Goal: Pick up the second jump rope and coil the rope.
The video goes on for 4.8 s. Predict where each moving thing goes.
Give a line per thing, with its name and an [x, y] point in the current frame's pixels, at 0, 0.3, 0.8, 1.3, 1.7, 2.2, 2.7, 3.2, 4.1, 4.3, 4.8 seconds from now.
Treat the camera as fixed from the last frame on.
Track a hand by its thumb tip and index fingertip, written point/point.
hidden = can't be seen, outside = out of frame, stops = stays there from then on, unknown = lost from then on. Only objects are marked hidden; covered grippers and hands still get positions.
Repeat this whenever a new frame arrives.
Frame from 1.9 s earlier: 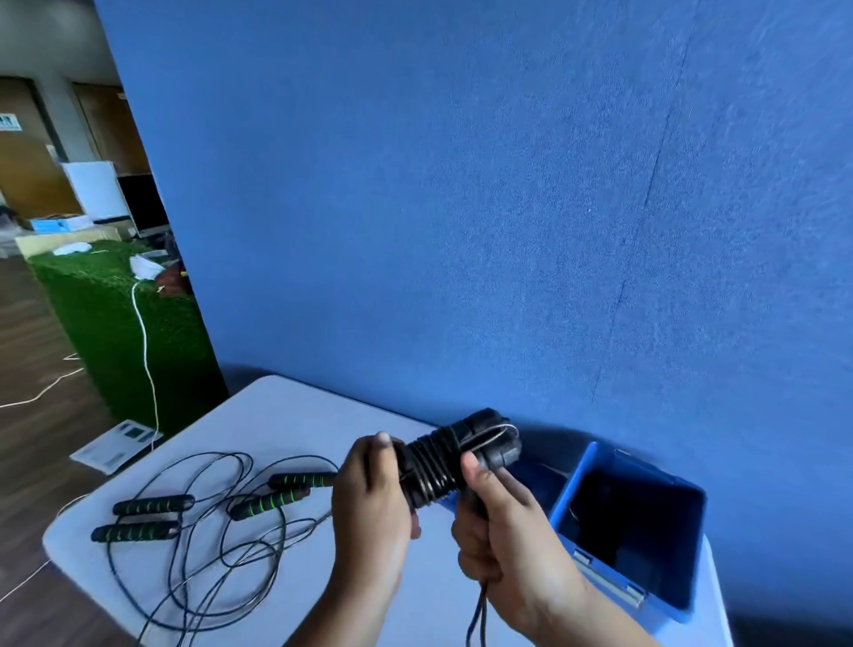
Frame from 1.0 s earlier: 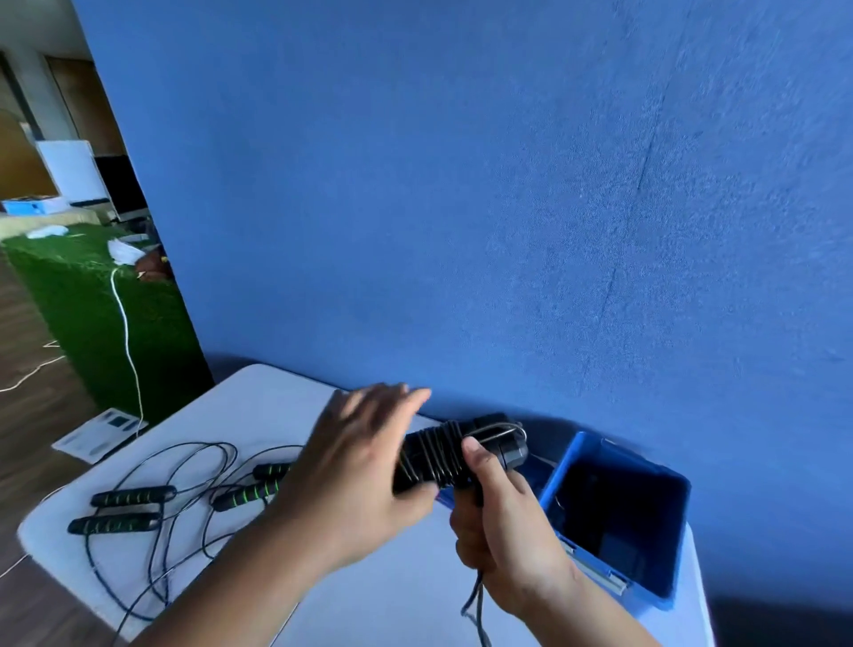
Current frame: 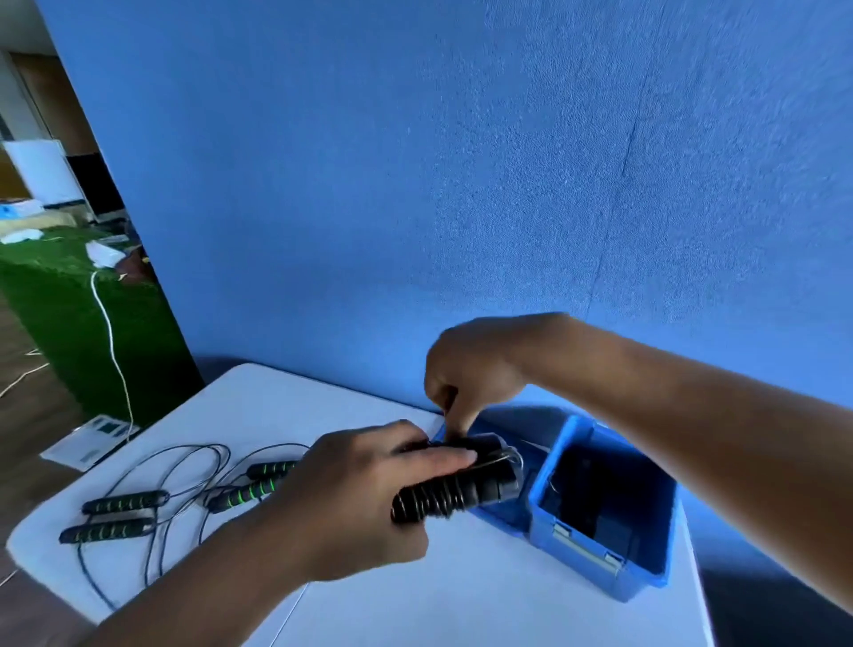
black jump rope: [429, 490] [405, 466] [384, 436] [437, 490] [417, 501] [410, 510] [425, 520] [427, 506] [429, 519] [427, 510] [427, 522]
left hand: [412, 526]/[477, 454] [403, 501]/[441, 404] [393, 472]/[407, 420] [429, 528]/[474, 462] [401, 542]/[459, 467] [411, 551]/[442, 481] [427, 573]/[434, 490] [457, 542]/[431, 446] [421, 454]/[438, 441] [415, 441]/[431, 436] [423, 449]/[433, 454]
right hand: [446, 439]/[468, 410] [408, 398]/[446, 394] [444, 476]/[448, 519] [469, 474]/[484, 483] [442, 419]/[446, 418] [429, 501]/[457, 454] [450, 488]/[456, 472] [443, 455]/[458, 465] [436, 442]/[433, 441] [435, 433]/[429, 430] [438, 437]/[439, 439]

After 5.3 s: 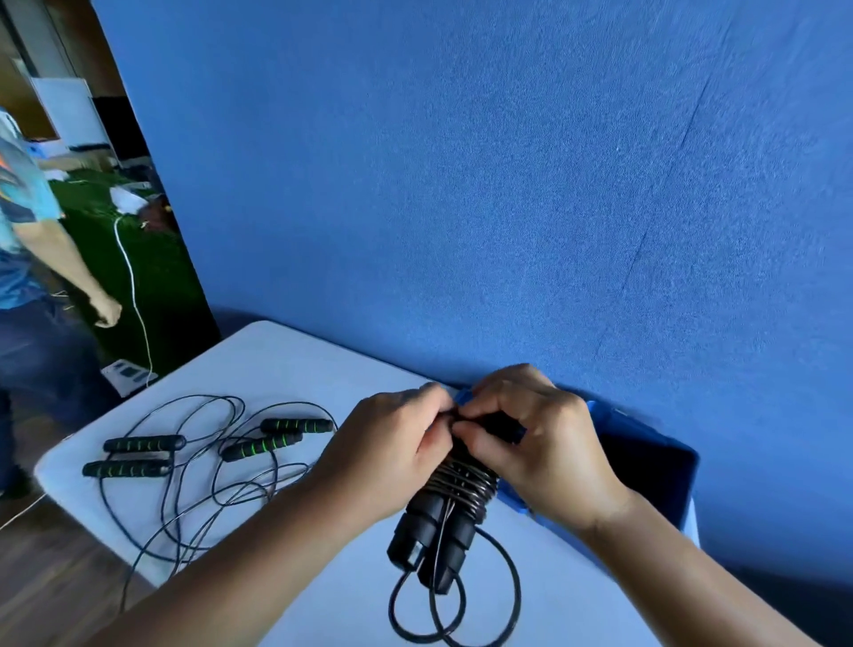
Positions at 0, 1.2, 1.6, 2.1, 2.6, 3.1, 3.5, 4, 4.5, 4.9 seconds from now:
black jump rope: [454, 488] [469, 483] [473, 480] [467, 483] [468, 488] [463, 481] [458, 476] [461, 490] [397, 429] [392, 447]
left hand: [441, 420]/[449, 417] [451, 414]/[458, 411] [457, 420]/[468, 423] [447, 432]/[455, 432] [458, 416]/[459, 430] [503, 494]/[485, 433] [494, 485]/[478, 455] [482, 516]/[470, 460] [408, 427]/[399, 387] [409, 446]/[383, 406]
right hand: [464, 427]/[466, 413] [482, 411]/[462, 422] [485, 414]/[467, 424] [479, 415]/[467, 427] [486, 407]/[474, 418] [489, 414]/[484, 430] [482, 411]/[482, 438] [475, 393]/[493, 399] [486, 493]/[492, 508] [512, 441]/[536, 476]

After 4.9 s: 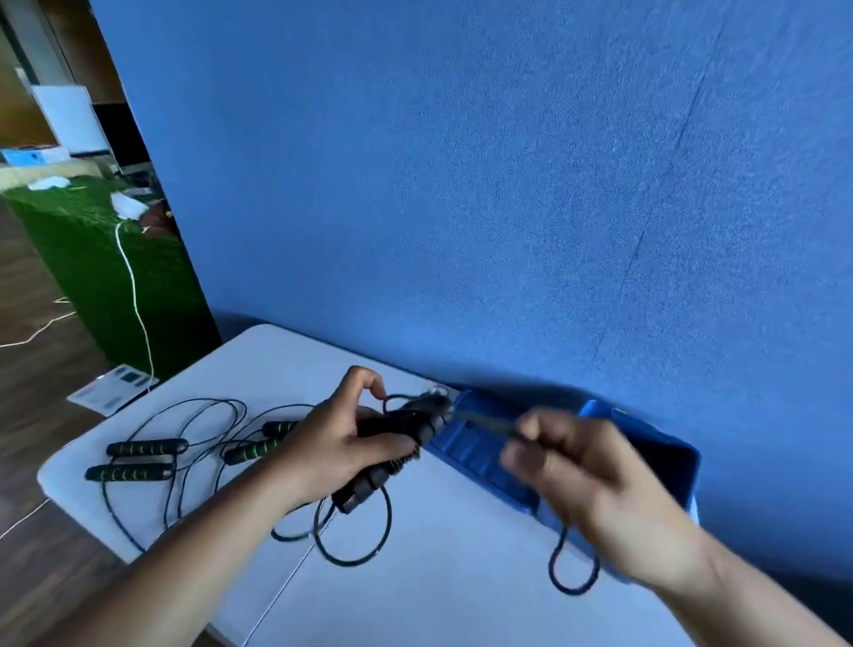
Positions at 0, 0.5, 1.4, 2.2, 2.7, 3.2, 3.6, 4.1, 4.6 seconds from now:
black jump rope: [393, 447] [419, 474] [437, 498] [418, 461] [432, 504] [421, 512] [419, 524] [427, 495] [431, 491]
left hand: [410, 447]/[384, 406] [439, 472]/[459, 450] [452, 507]/[479, 480] [429, 455]/[439, 453] [453, 510]/[474, 480] [440, 526]/[457, 490] [435, 548]/[435, 508] [445, 514]/[439, 468] [450, 504]/[444, 479]
right hand: [511, 439]/[536, 473] [519, 299]/[504, 335] [454, 424]/[488, 425] [476, 436]/[483, 452] [481, 414]/[484, 429] [480, 433]/[492, 446] [482, 458]/[490, 464] [477, 433]/[480, 452] [468, 434]/[472, 452]

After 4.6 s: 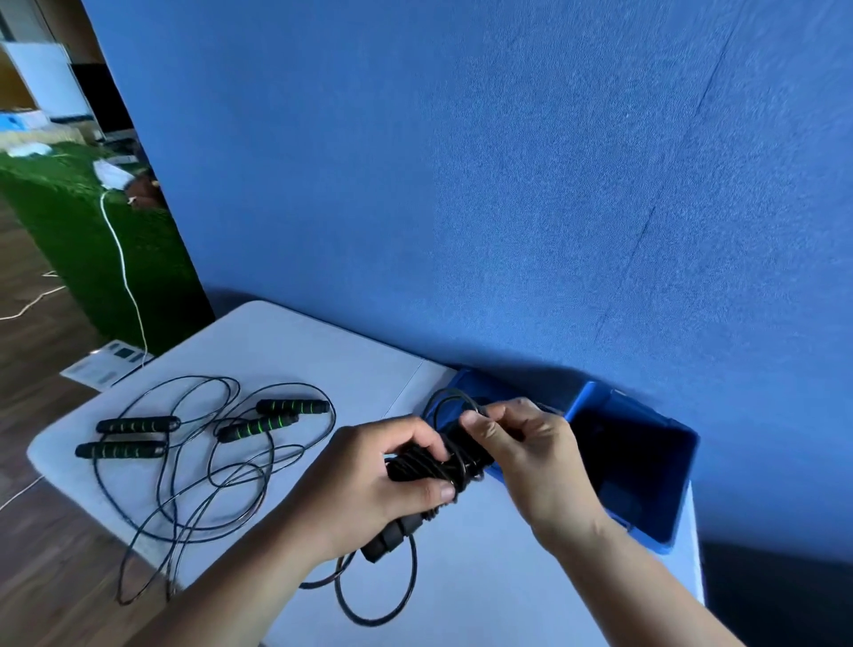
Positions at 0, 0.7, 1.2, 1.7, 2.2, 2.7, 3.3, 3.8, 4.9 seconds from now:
black jump rope: [426, 475] [428, 478] [423, 476] [417, 481] [388, 476] [417, 474] [449, 506] [434, 485] [422, 490]
left hand: [447, 489]/[441, 463] [451, 488]/[434, 470] [446, 488]/[431, 473] [443, 499]/[431, 478] [404, 474]/[383, 459] [431, 468]/[412, 423] [465, 540]/[480, 458] [450, 520]/[453, 445] [437, 533]/[445, 453]
right hand: [466, 416]/[470, 435] [470, 434]/[469, 421] [461, 454]/[449, 440] [459, 495]/[453, 499] [459, 543]/[475, 555] [507, 534]/[546, 551] [541, 358]/[547, 382] [503, 410]/[500, 409] [521, 419]/[528, 431]

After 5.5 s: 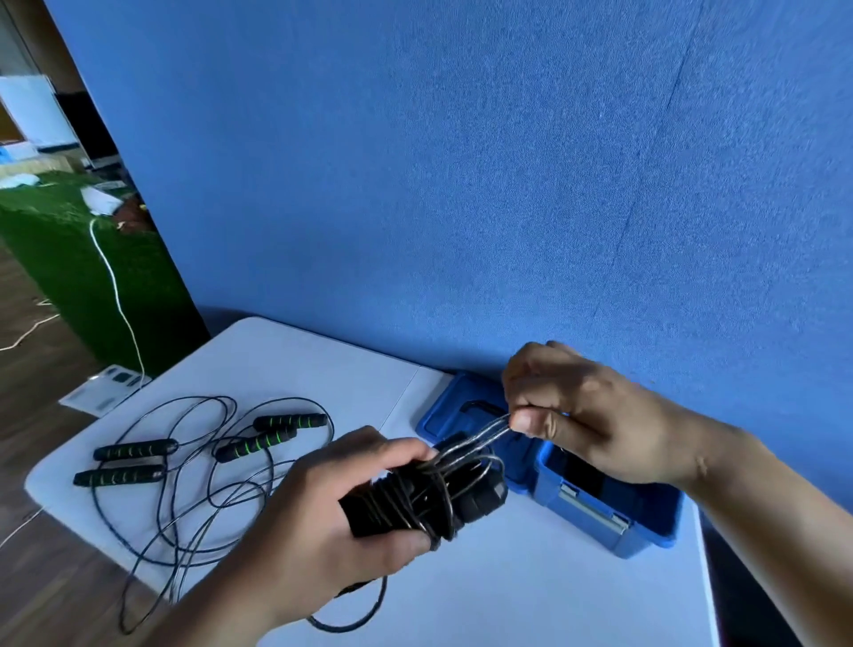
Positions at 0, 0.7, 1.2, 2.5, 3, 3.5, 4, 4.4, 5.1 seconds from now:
black jump rope: [411, 503] [446, 464] [445, 436] [398, 429] [387, 431] [410, 460] [403, 476] [385, 456] [408, 470]
left hand: [424, 545]/[437, 462] [443, 455]/[441, 403] [438, 424]/[436, 385] [380, 402]/[400, 397] [368, 406]/[377, 406] [395, 424]/[413, 431] [395, 427]/[407, 429] [369, 422]/[382, 424] [395, 423]/[393, 425]
right hand: [510, 407]/[530, 423] [465, 438]/[446, 466] [476, 448]/[462, 467] [487, 460]/[489, 491] [480, 471]/[487, 477] [490, 442]/[474, 436] [487, 459]/[477, 462] [466, 525]/[489, 509] [464, 426]/[485, 438]

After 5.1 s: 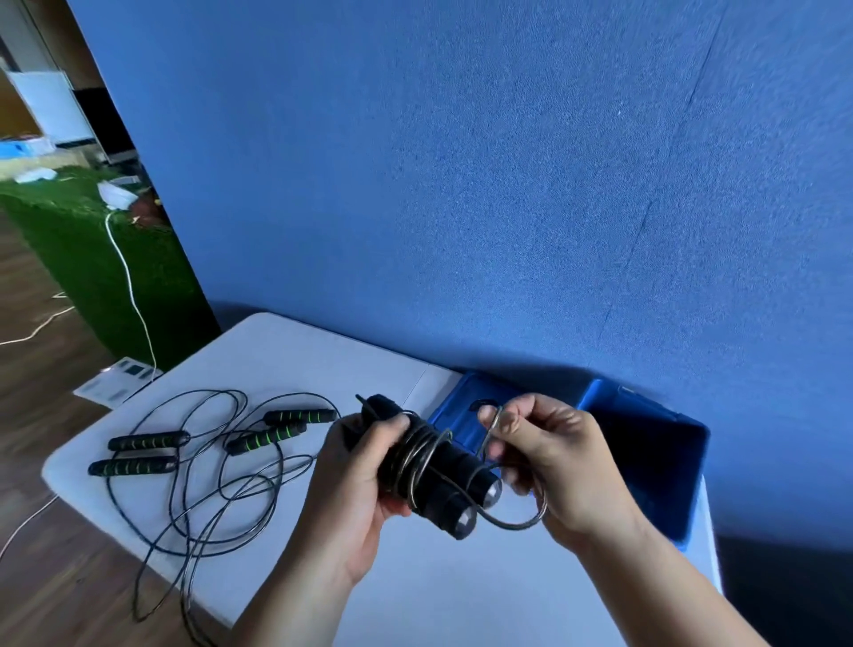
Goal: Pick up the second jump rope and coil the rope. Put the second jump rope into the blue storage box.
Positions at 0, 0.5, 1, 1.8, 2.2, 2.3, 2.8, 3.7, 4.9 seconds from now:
black jump rope: [421, 466] [419, 454] [409, 442] [413, 439] [422, 451] [424, 451] [421, 461] [399, 453] [677, 423]
left hand: [408, 419]/[405, 421] [409, 417]/[387, 410] [387, 401]/[357, 389] [419, 416]/[351, 398] [413, 409]/[392, 417] [416, 406]/[405, 422] [422, 416]/[424, 426] [399, 417]/[377, 415] [670, 433]/[662, 413]
right hand: [478, 423]/[499, 435] [520, 437]/[510, 416] [510, 448]/[519, 464] [481, 415]/[476, 424] [486, 439]/[454, 425] [478, 443]/[459, 422] [466, 496]/[452, 439] [450, 542]/[439, 446] [683, 420]/[678, 420]

